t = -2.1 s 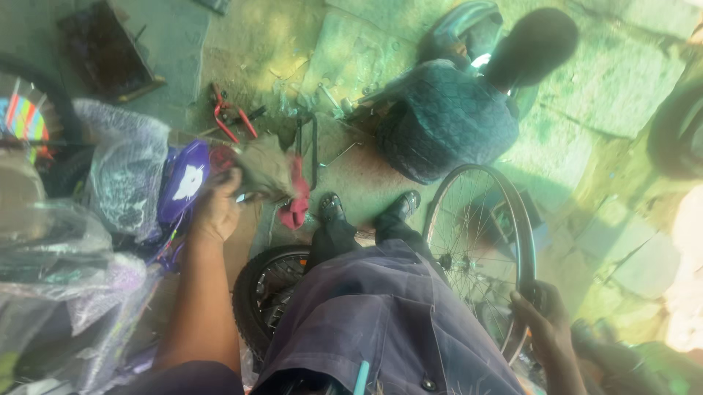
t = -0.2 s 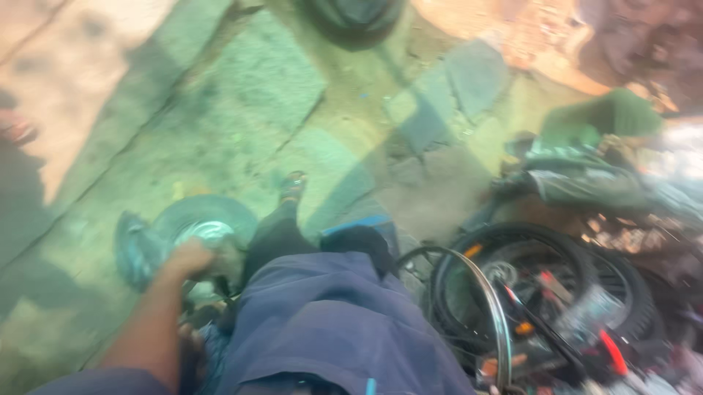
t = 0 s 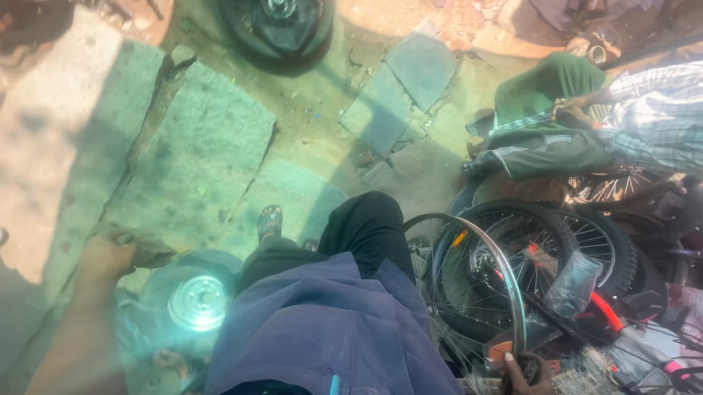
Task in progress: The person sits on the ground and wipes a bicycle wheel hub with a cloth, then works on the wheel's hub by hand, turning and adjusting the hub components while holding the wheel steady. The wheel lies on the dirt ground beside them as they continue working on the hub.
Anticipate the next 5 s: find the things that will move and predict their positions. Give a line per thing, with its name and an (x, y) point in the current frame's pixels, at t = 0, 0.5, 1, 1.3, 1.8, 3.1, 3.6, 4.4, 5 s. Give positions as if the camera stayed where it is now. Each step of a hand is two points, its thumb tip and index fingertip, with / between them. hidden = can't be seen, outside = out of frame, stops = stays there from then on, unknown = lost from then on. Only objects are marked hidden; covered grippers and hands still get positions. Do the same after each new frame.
spoked metal bicycle wheel without tyre: (461, 324) (456, 201) (541, 71) outside outside outside stops
olive green cloth rag: (143, 250) (264, 114) (352, 16) outside outside outside outside outside outside
small dark toothed freewheel sprocket: (527, 368) (486, 219) (576, 100) outside outside outside outside outside hidden
left hand: (144, 242)/(137, 233) (273, 91)/(268, 86) (346, 4)/(342, 1) outside outside outside outside outside outside
right hand: (507, 349)/(521, 348) (477, 201)/(489, 203) (563, 94)/(565, 97) outside outside outside outside outside outside

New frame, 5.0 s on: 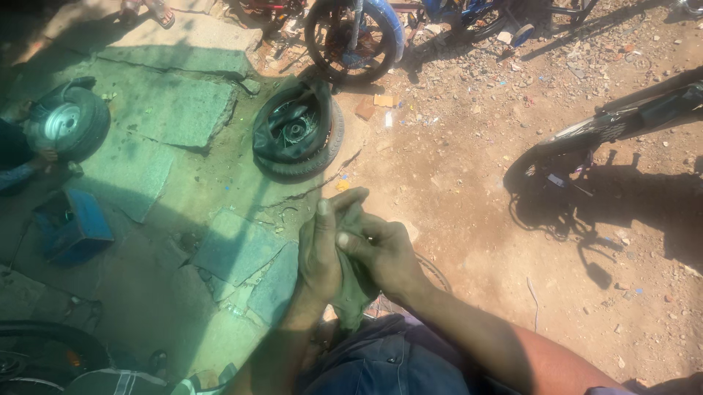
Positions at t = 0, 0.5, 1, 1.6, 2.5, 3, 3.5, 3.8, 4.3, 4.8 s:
olive green cloth rag: (354, 269) (354, 294) (402, 223) (350, 267) (373, 287) (367, 270) (384, 283) (395, 279) (365, 313) (399, 276)
small dark toothed freewheel sprocket: hidden hidden (309, 235) (338, 232) (350, 235) (357, 236) (359, 238) (360, 239) (362, 240) (375, 255)
left hand: (319, 205)/(356, 189) (316, 211)/(357, 195) (266, 203)/(329, 203) (302, 208)/(358, 197) (340, 197)/(384, 198) (337, 200)/(388, 206) (358, 206)/(392, 206) (364, 209)/(395, 200) (352, 210)/(388, 210) (348, 224)/(384, 222)
right hand: (344, 242)/(335, 238) (345, 244)/(342, 241) (387, 221)/(390, 203) (345, 252)/(348, 239) (371, 235)/(372, 225) (361, 251)/(367, 246) (381, 239)/(379, 239) (380, 236)/(379, 241) (361, 260)/(373, 257) (404, 214)/(415, 229)

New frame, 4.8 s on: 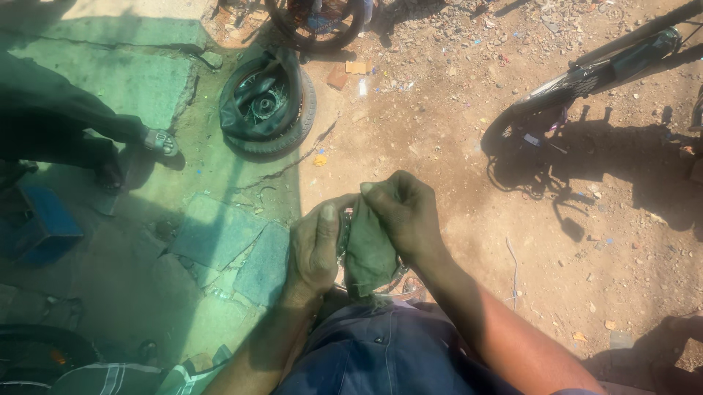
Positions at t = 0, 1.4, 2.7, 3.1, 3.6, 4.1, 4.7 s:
olive green cloth rag: (369, 250) (385, 223) (366, 288) (384, 268) (392, 288) (406, 289) (472, 374)
small dark toothed freewheel sprocket: (344, 230) hidden hidden (446, 241) (413, 231) (382, 223) (351, 274)
left hand: (312, 200)/(353, 195) (326, 182)/(359, 172) (457, 234)/(465, 217) (447, 214)/(477, 219) (429, 211)/(447, 208) (373, 184)/(411, 204) (345, 239)/(365, 258)
right hand: (371, 186)/(383, 200) (354, 221)/(357, 205) (442, 253)/(439, 246) (450, 259)/(462, 250) (426, 238)/(432, 236) (453, 239)/(463, 246) (388, 315)/(398, 295)

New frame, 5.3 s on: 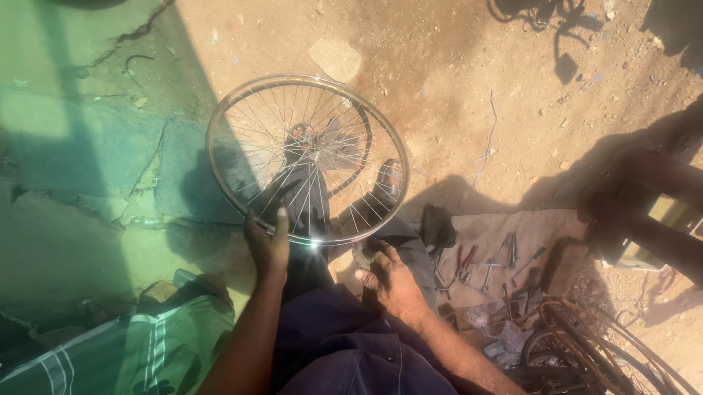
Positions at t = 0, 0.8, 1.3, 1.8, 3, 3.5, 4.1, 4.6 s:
spoked metal bicycle wheel without tyre: (308, 157) (337, 120) hidden hidden (403, 110) (433, 117) (366, 149) (372, 149)
olive green cloth rag: (437, 227) (437, 227) (437, 227) (430, 224) (393, 156) (427, 134) hidden hidden
small dark toothed freewheel sprocket: (368, 255) (433, 239) (407, 248) stops
left hand: (281, 215)/(259, 222) (354, 168)/(328, 143) unknown
right hand: (361, 278)/(370, 261) (427, 246)/(434, 243) (397, 253)/(409, 250) (426, 217)/(432, 220) (394, 135)/(405, 122) (416, 152)/(419, 147) (376, 162)/(374, 150) (384, 160)/(385, 150)

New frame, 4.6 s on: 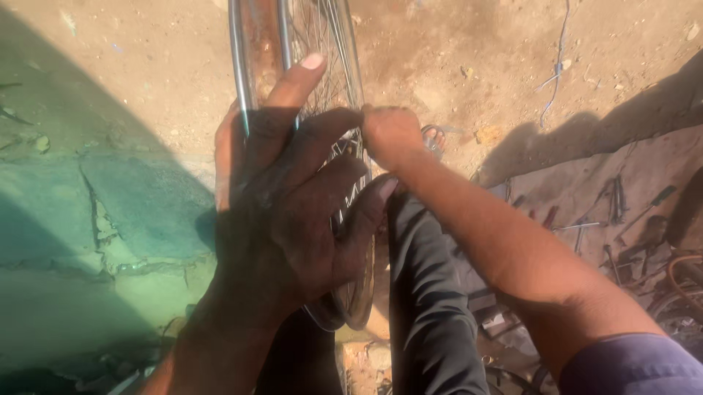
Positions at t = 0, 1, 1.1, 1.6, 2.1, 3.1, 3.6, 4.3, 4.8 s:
spoked metal bicycle wheel without tyre: (316, 143) (345, 130) (351, 129) (426, 87) outside outside outside outside (575, 13)
olive green cloth rag: hidden (388, 124) (389, 113) (437, 93) outside (565, 89) hidden hidden hidden
small dark toothed freewheel sprocket: (450, 230) (450, 230) (450, 230) (450, 230) (450, 230) (450, 230) (450, 230) (618, 238) (572, 117)
left hand: (372, 192)/(350, 180) (359, 162)/(343, 159) (353, 170)/(342, 162) (446, 128)/(409, 32) outside (567, 2)/outside unknown
right hand: (373, 134)/(372, 117) (393, 173)/(394, 123) (367, 144)/(366, 105) (400, 116)/(407, 92) outside (584, 69)/(583, 81) (455, 241)/(461, 241) (590, 229)/(603, 217) (537, 92)/(591, 63)

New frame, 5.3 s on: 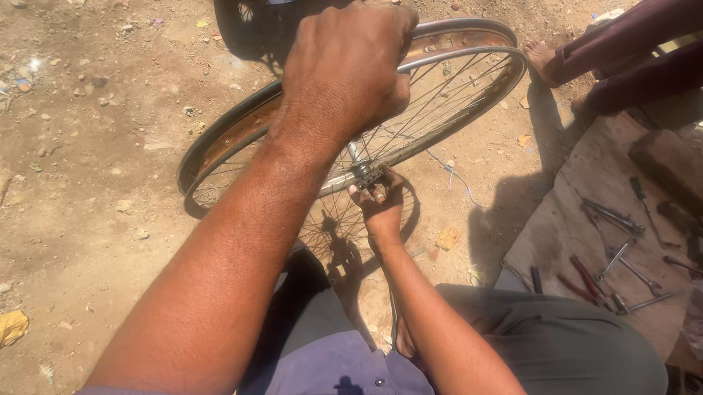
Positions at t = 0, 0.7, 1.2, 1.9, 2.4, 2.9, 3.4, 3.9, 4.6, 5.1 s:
left hand: (386, 64)/(397, 43) (374, 74)/(380, 27) (374, 82)/(381, 35) (366, 85)/(373, 48) (366, 86)/(375, 41) (363, 86)/(373, 42) (373, 90)/(374, 34) (366, 87)/(368, 47) (359, 84)/(366, 40) (356, 85)/(361, 44)
right hand: (350, 189)/(381, 166) (345, 181)/(377, 160) (370, 167)/(360, 171) (349, 185)/(379, 170) (348, 182)/(378, 165) (377, 163)/(358, 175) (347, 185)/(379, 166) (361, 173)/(372, 164) (346, 184)/(379, 161) (356, 171)/(373, 166)

